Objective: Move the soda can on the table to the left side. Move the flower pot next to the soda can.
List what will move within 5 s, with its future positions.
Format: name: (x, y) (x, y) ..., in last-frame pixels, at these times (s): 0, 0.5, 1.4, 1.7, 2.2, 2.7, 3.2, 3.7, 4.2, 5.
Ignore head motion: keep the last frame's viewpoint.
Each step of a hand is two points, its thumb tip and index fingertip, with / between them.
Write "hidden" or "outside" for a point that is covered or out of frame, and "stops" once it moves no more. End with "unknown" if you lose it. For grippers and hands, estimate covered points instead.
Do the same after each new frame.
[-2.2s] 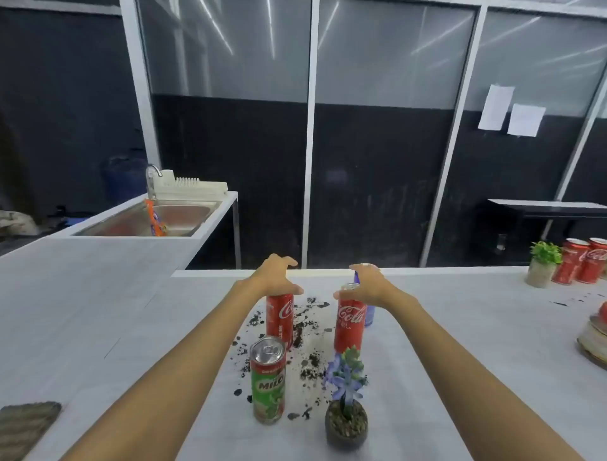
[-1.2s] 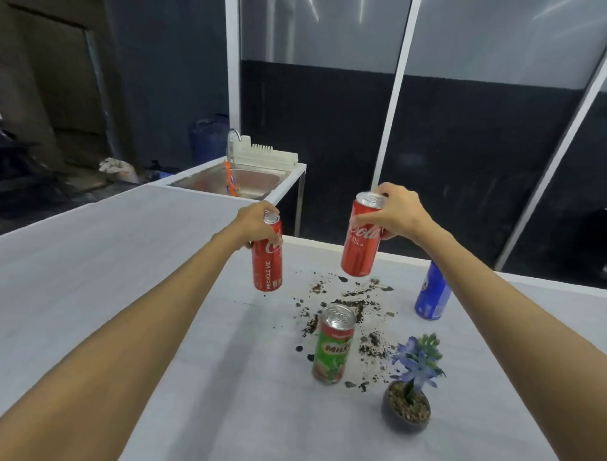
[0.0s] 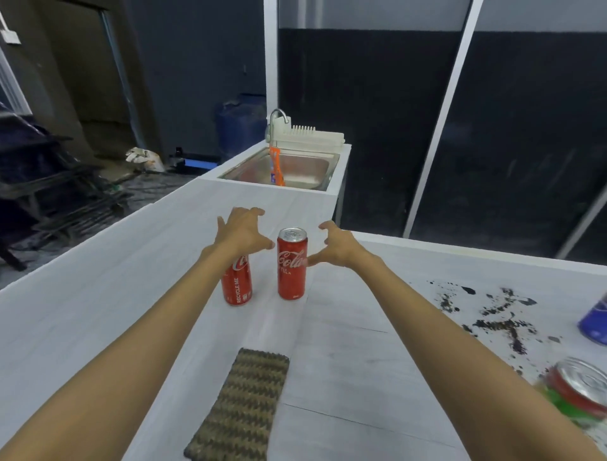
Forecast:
green Milo can: (574, 394) (574, 394) (581, 417) (527, 371) (278, 312) (248, 315) stops
blue Pepsi can: (596, 321) (596, 321) outside (575, 264) (374, 279) (311, 303) stops
small pot with blue flower: outside outside outside outside outside outside outside outside (450, 406) (343, 351)
left hand: (275, 243)/(262, 210) (565, 316)/(541, 284) outside (571, 355)/(535, 316) (299, 288)/(283, 258) (265, 296)/(254, 267) (420, 364)/(413, 325) outside/(443, 427) outside/(317, 409) (254, 440)/(253, 391)
right hand: (301, 261)/(320, 227) (553, 277)/(559, 268) outside (592, 252)/(605, 227) (373, 268)/(388, 235) (297, 295)/(319, 262) (475, 440)/(473, 410) outside (427, 428)/(439, 384) (349, 401)/(356, 371)

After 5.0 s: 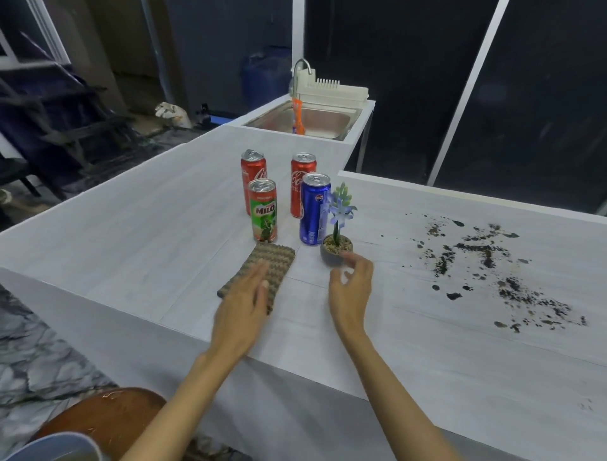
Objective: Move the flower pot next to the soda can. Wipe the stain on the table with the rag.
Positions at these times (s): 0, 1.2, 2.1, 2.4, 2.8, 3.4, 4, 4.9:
brown striped knitted rag: (261, 273) (438, 350) (593, 337) (483, 324) (494, 302) (485, 303) (504, 283) (489, 236)
left hand: (265, 278)/(265, 253) (394, 298)/(391, 274) (387, 287)/(384, 264) (386, 284)/(382, 262) (385, 284)/(382, 261) (389, 280)/(380, 258) (386, 278)/(377, 256) (397, 277)/(380, 254)
right hand: (335, 269)/(343, 251) (437, 341)/(424, 304) (580, 318)/(589, 309) (486, 320)/(475, 287) (492, 286)/(494, 270) (491, 298)/(474, 269) (509, 276)/(490, 252) (485, 225)/(476, 224)

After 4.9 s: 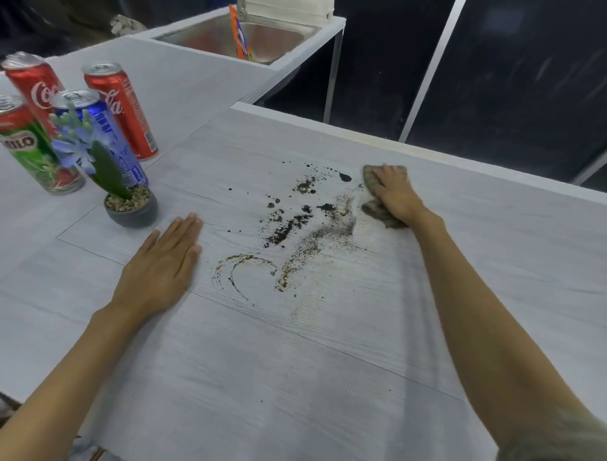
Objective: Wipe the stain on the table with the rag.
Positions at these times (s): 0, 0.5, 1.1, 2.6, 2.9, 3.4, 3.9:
brown striped knitted rag: (384, 195) (399, 195) (391, 207) (341, 293) (262, 265) (271, 244) (288, 231)
left hand: (195, 247)/(198, 213) (195, 244)/(197, 212) (196, 244)/(197, 212) (179, 255)/(196, 217) stops
right hand: (372, 181)/(369, 179) (396, 183)/(390, 171) (384, 197)/(367, 178) (335, 287)/(337, 243) (251, 261)/(267, 227) (258, 235)/(275, 209) (277, 215)/(289, 196)

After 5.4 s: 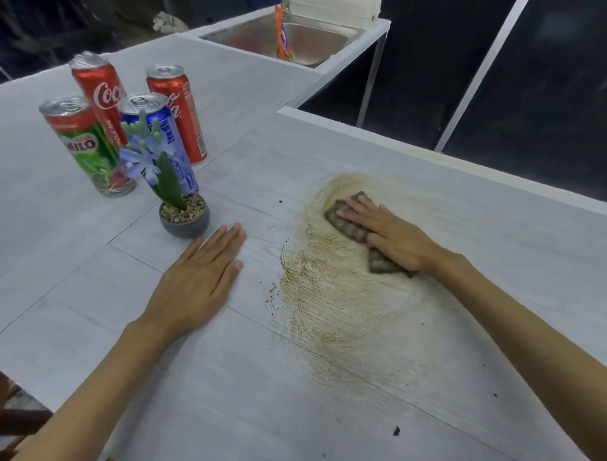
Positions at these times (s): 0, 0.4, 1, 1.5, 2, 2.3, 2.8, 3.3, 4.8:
brown striped knitted rag: (365, 233) (284, 234) (292, 281) (272, 287) (271, 350) (442, 409) outside (472, 446) (263, 317)
left hand: (237, 262)/(245, 224) (236, 259)/(240, 221) (232, 263)/(239, 222) (224, 272)/(242, 228) (234, 278)/(246, 241) (240, 288)/(250, 248) (253, 346)/(272, 286) (252, 345)/(273, 287) (189, 307)/(213, 260)
right hand: (360, 234)/(340, 203) (279, 234)/(263, 209) (284, 285)/(264, 249) (263, 280)/(268, 242) (256, 347)/(277, 292) (440, 399)/(450, 344) (525, 445)/(539, 391) (469, 427)/(473, 367) (254, 325)/(249, 274)

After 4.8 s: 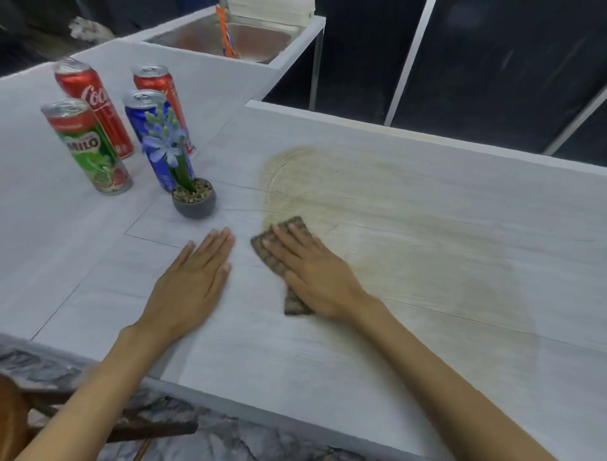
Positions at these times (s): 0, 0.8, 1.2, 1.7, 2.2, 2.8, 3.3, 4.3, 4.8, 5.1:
brown striped knitted rag: (287, 263) (362, 250) (394, 306) (326, 254) (276, 245) (353, 273) (391, 326) (262, 251) (253, 257) (315, 263)
left hand: (225, 265)/(232, 229) (219, 264)/(227, 227) (205, 264)/(219, 227) (199, 258)/(214, 222) (205, 254)/(215, 223) (207, 256)/(214, 221) (212, 263)/(215, 227) (199, 261)/(207, 229) stops
right hand: (284, 267)/(267, 234) (356, 235)/(360, 212) (391, 291)/(400, 258) (319, 247)/(315, 217) (273, 244)/(258, 216) (345, 273)/(329, 239) (392, 326)/(373, 280) (253, 246)/(252, 219) (244, 250)/(246, 221) (304, 251)/(305, 223)

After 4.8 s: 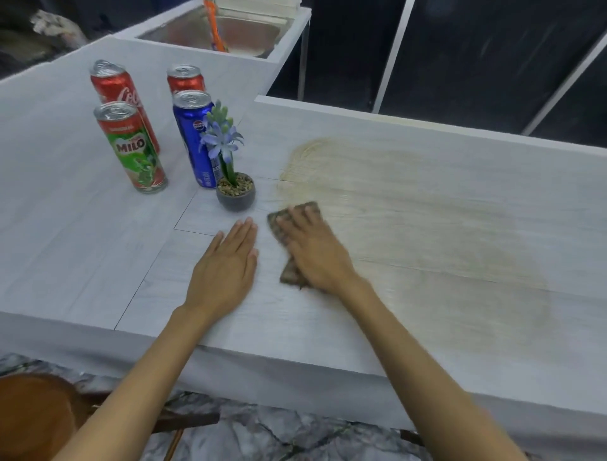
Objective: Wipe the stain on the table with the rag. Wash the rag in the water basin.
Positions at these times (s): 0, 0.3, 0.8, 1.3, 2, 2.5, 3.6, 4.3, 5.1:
brown striped knitted rag: (297, 242) (354, 245) (324, 277) (83, 380) outside outside outside outside outside
left hand: (254, 250)/(253, 218) (254, 250)/(253, 219) (245, 270)/(241, 237) (1, 367)/(10, 354) outside outside outside outside outside
right hand: (293, 236)/(284, 211) (345, 233)/(339, 209) (319, 276)/(296, 243) (62, 371)/(8, 351) outside outside outside outside outside

